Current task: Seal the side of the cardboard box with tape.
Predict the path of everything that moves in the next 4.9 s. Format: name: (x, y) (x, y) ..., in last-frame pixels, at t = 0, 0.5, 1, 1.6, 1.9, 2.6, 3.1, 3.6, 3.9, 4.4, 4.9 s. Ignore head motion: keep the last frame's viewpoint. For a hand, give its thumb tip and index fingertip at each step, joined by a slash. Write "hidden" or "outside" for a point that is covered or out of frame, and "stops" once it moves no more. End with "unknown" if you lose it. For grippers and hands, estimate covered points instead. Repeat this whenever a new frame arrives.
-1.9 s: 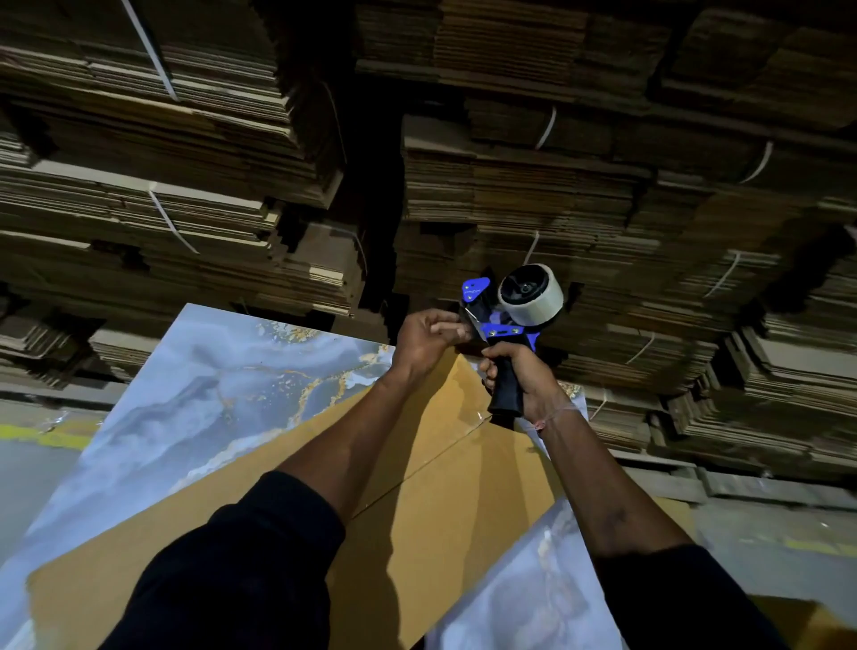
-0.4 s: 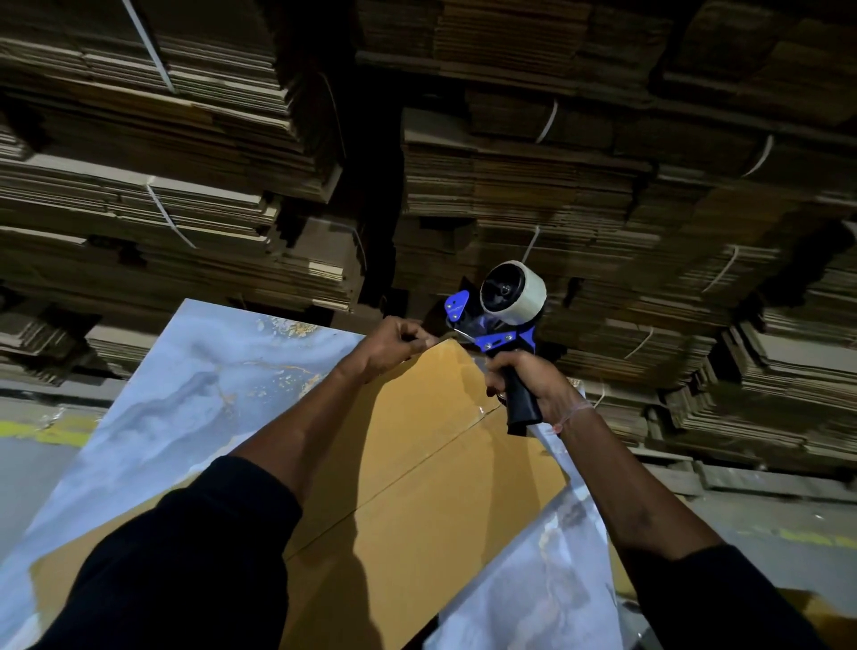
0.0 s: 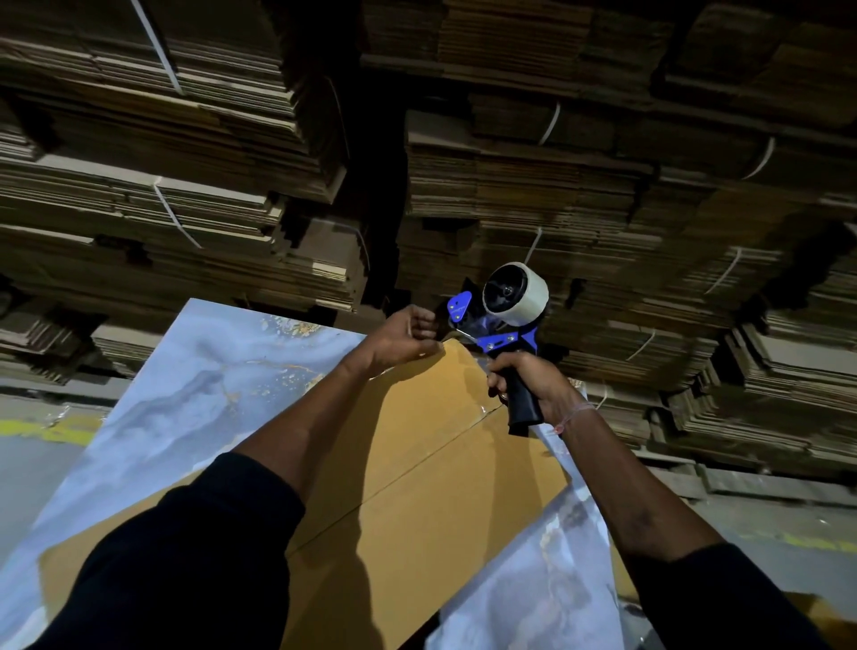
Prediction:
blue and black tape dispenser: (501, 330) (501, 334) (514, 348) (547, 391) (548, 393) (566, 408) (579, 430) (566, 421) (567, 423) (595, 455) (602, 466)
yellow-brown cardboard box: (348, 513) (355, 516) (381, 517) (395, 514) (396, 515) (353, 507) (358, 528) (382, 560) (377, 567) (384, 577) (397, 608)
left hand: (438, 352)/(433, 326) (449, 349)/(445, 343) (446, 344)/(442, 341) (446, 344)/(441, 339) (455, 359)/(458, 325) (451, 358)/(461, 336) (445, 370)/(463, 343) (516, 474)/(515, 388) (514, 507)/(509, 385) (516, 505)/(504, 386) (539, 537)/(536, 427)
right hand: (491, 370)/(490, 373) (494, 373)/(493, 376) (502, 391)/(505, 399) (540, 436)/(547, 448) (541, 436)/(545, 447) (561, 454)/(567, 466) (559, 470)/(563, 493) (550, 465)/(553, 482) (550, 466)/(555, 479) (580, 503)/(587, 518) (585, 512)/(590, 532)

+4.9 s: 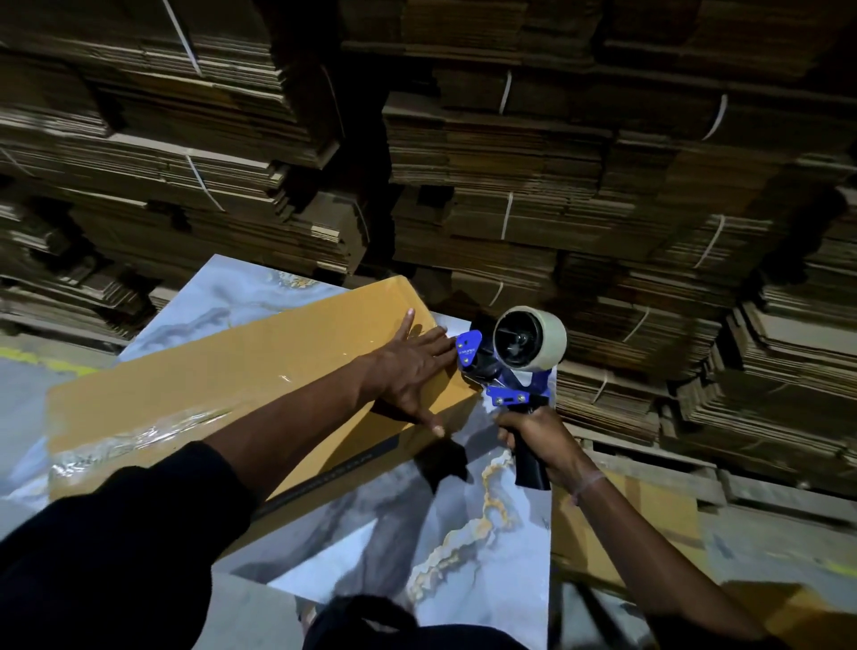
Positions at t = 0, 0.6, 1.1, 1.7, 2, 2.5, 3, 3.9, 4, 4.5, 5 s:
blue and black tape dispenser: (514, 379) (530, 403) (529, 440) (523, 444) (523, 439) (527, 427) (515, 421) (540, 482) (545, 482) (554, 466) (528, 368)
left hand: (442, 427)/(460, 344) (439, 420)/(459, 344) (438, 420)/(468, 356) (436, 424)/(467, 366) (440, 424)/(467, 365) (440, 423)/(466, 365) (446, 425)/(466, 364) (482, 388)/(478, 376) (485, 387)/(477, 389) (491, 402)/(494, 365) (438, 346)/(432, 308)
right hand: (496, 420)/(496, 435) (514, 445)/(518, 458) (506, 481)/(513, 502) (489, 472)/(493, 486) (505, 472)/(505, 475) (518, 466)/(526, 469) (544, 447)/(548, 446) (521, 523)/(525, 536) (522, 520)/(523, 533) (523, 500)/(527, 513) (480, 391)/(479, 411)

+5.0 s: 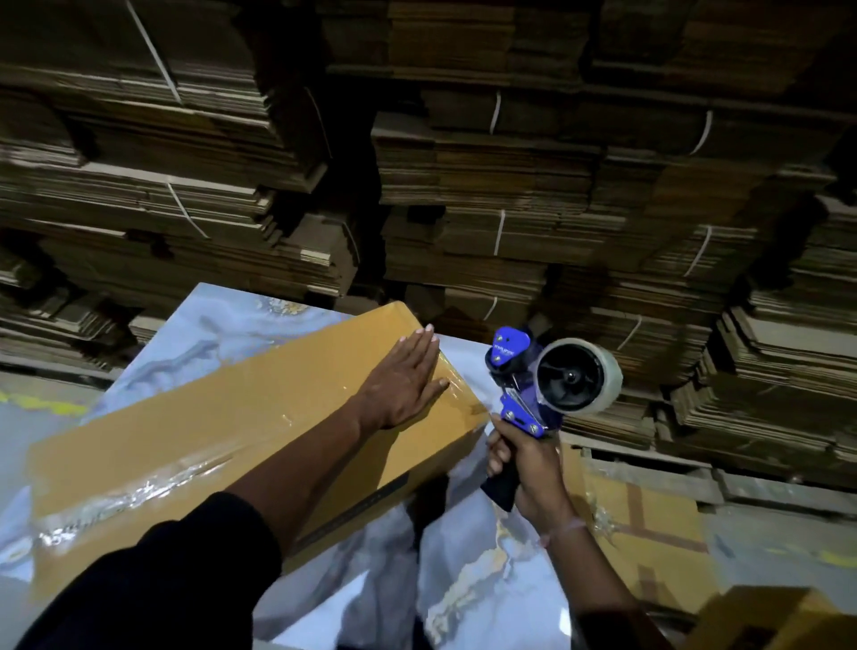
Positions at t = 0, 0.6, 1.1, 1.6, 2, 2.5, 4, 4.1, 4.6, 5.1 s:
blue and black tape dispenser: (540, 397) (496, 349) (494, 352) (483, 345) (416, 351) (330, 374) (184, 335) (173, 338) (144, 350) (128, 376)
yellow-brown cardboard box: (274, 436) (301, 436) (289, 439) (267, 440) (264, 451) (262, 466) (316, 417) stops
left hand: (446, 378)/(435, 336) (412, 322)/(402, 295) (385, 307)/(386, 296) (353, 350)/(351, 318) (326, 415)/(328, 372) (196, 470)/(195, 419) (163, 391)/(138, 351) (152, 385)/(134, 349) (140, 389)/(144, 385) (150, 404)/(154, 397)
right hand: (491, 422)/(493, 444) (455, 380)/(453, 396) (452, 378)/(449, 396) (447, 378)/(444, 396) (384, 392)/(382, 409) (298, 420)/(299, 439) (187, 384)/(177, 397) (177, 387)/(171, 398) (156, 405)/(150, 418) (142, 432)/(144, 446)

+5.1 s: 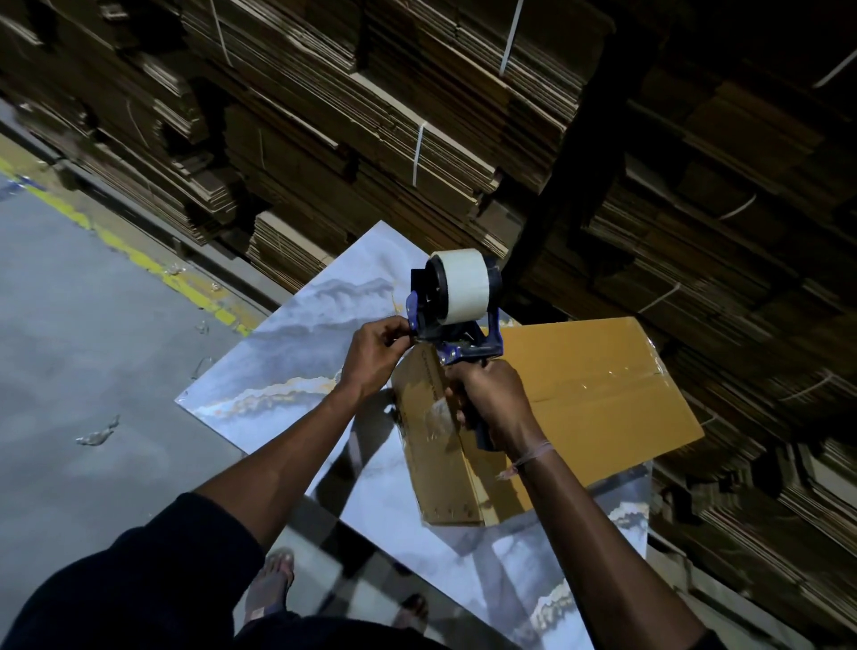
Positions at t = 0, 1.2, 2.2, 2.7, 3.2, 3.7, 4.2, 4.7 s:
blue and black tape dispenser: (458, 322) (456, 345) (470, 363) (489, 388) (490, 392) (487, 391) (507, 451) (495, 408)
yellow-brown cardboard box: (546, 413) (544, 411) (551, 422) (556, 422) (558, 424) (558, 424) (562, 421) (558, 395)
left hand: (411, 339)/(417, 334) (422, 346)/(430, 328) (432, 365)/(426, 330) (432, 355)/(442, 342) (433, 355)/(448, 348) (433, 360)/(446, 343) (438, 356)/(451, 361) (440, 326)/(454, 333)
right hand: (453, 374)/(453, 387) (444, 396)/(451, 423) (457, 415)/(464, 440) (474, 446)/(491, 475) (477, 451)/(498, 476) (476, 450)/(487, 475) (506, 519)/(533, 543) (494, 471)/(516, 490)

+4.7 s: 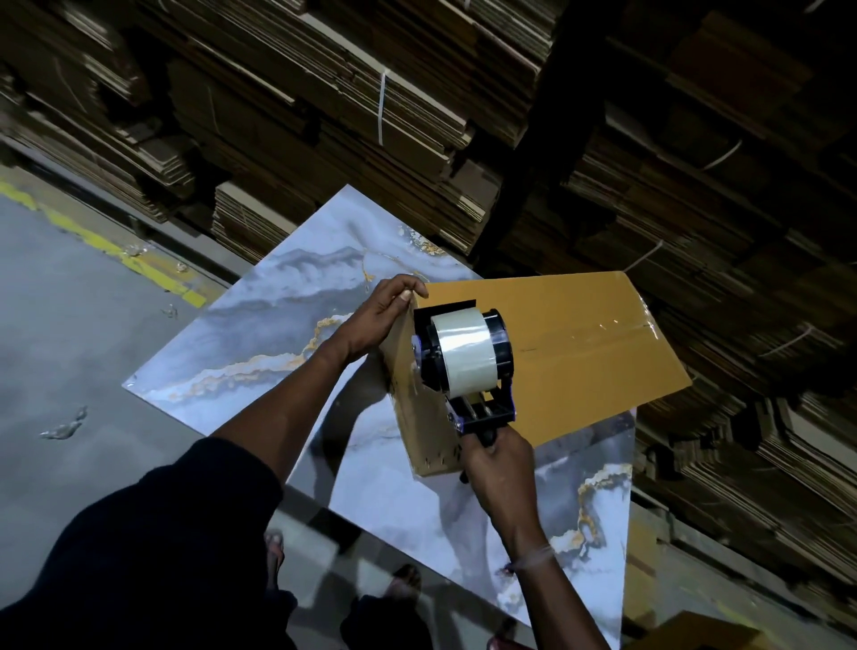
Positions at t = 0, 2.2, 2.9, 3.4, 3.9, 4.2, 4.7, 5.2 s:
blue and black tape dispenser: (467, 375) (469, 421) (469, 479) (473, 462) (456, 405) (455, 388) (471, 429) (488, 471)
yellow-brown cardboard box: (536, 359) (536, 330) (538, 335) (540, 338) (533, 317) (534, 309) (533, 310) (541, 315)
left hand: (409, 292)/(425, 298) (431, 275)/(446, 276) unknown
right hand: (469, 442)/(491, 459) (470, 469)/(472, 490) outside (470, 521)/(464, 533) (448, 456)/(455, 479) (447, 440)/(448, 458) unknown

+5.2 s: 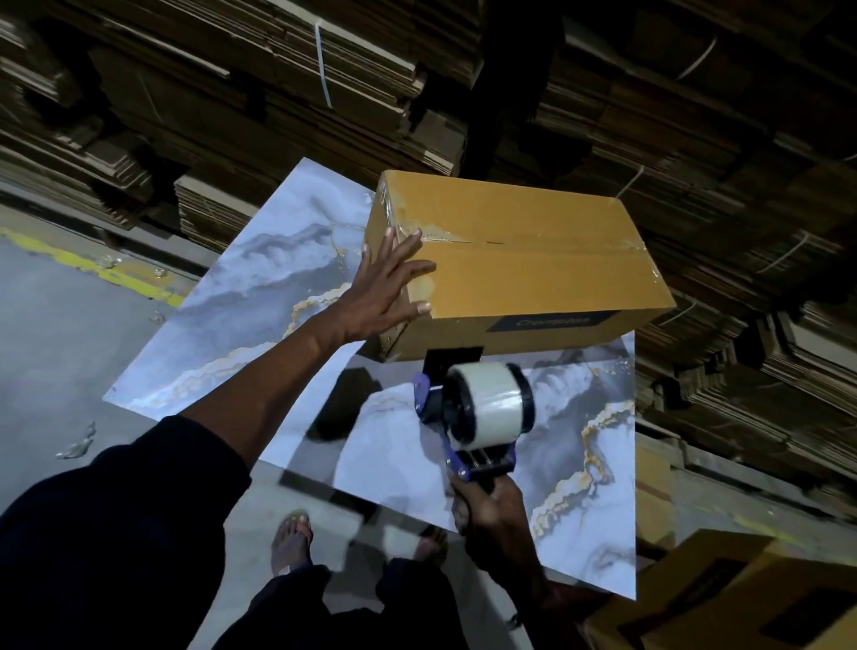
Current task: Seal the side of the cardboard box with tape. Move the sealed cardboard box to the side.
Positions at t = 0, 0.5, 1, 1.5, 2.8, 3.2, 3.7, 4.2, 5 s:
blue and black tape dispenser: (478, 429) (509, 331) (508, 259) (493, 241) (632, 339) (649, 401) (630, 427) (622, 422) (622, 387)
yellow-brown cardboard box: (514, 263) (515, 255) (514, 255) (513, 251) (524, 264) (540, 265) (550, 263) (557, 261) (524, 247)
left hand: (429, 304)/(432, 267) (433, 320)/(432, 277) (431, 310)/(430, 276) (424, 306)/(396, 262) (421, 260)/(397, 222) (514, 310)/(496, 269) (533, 315)/(522, 272) (545, 319)/(544, 278) (529, 269)/(539, 238)
right hand: (449, 470)/(457, 493) (467, 371)/(467, 396) (467, 302)/(465, 321) (456, 282)/(453, 297) (569, 366)/(567, 384) (587, 415)/(577, 422) (576, 442)/(571, 446) (566, 430)/(563, 445) (515, 264)/(531, 252)

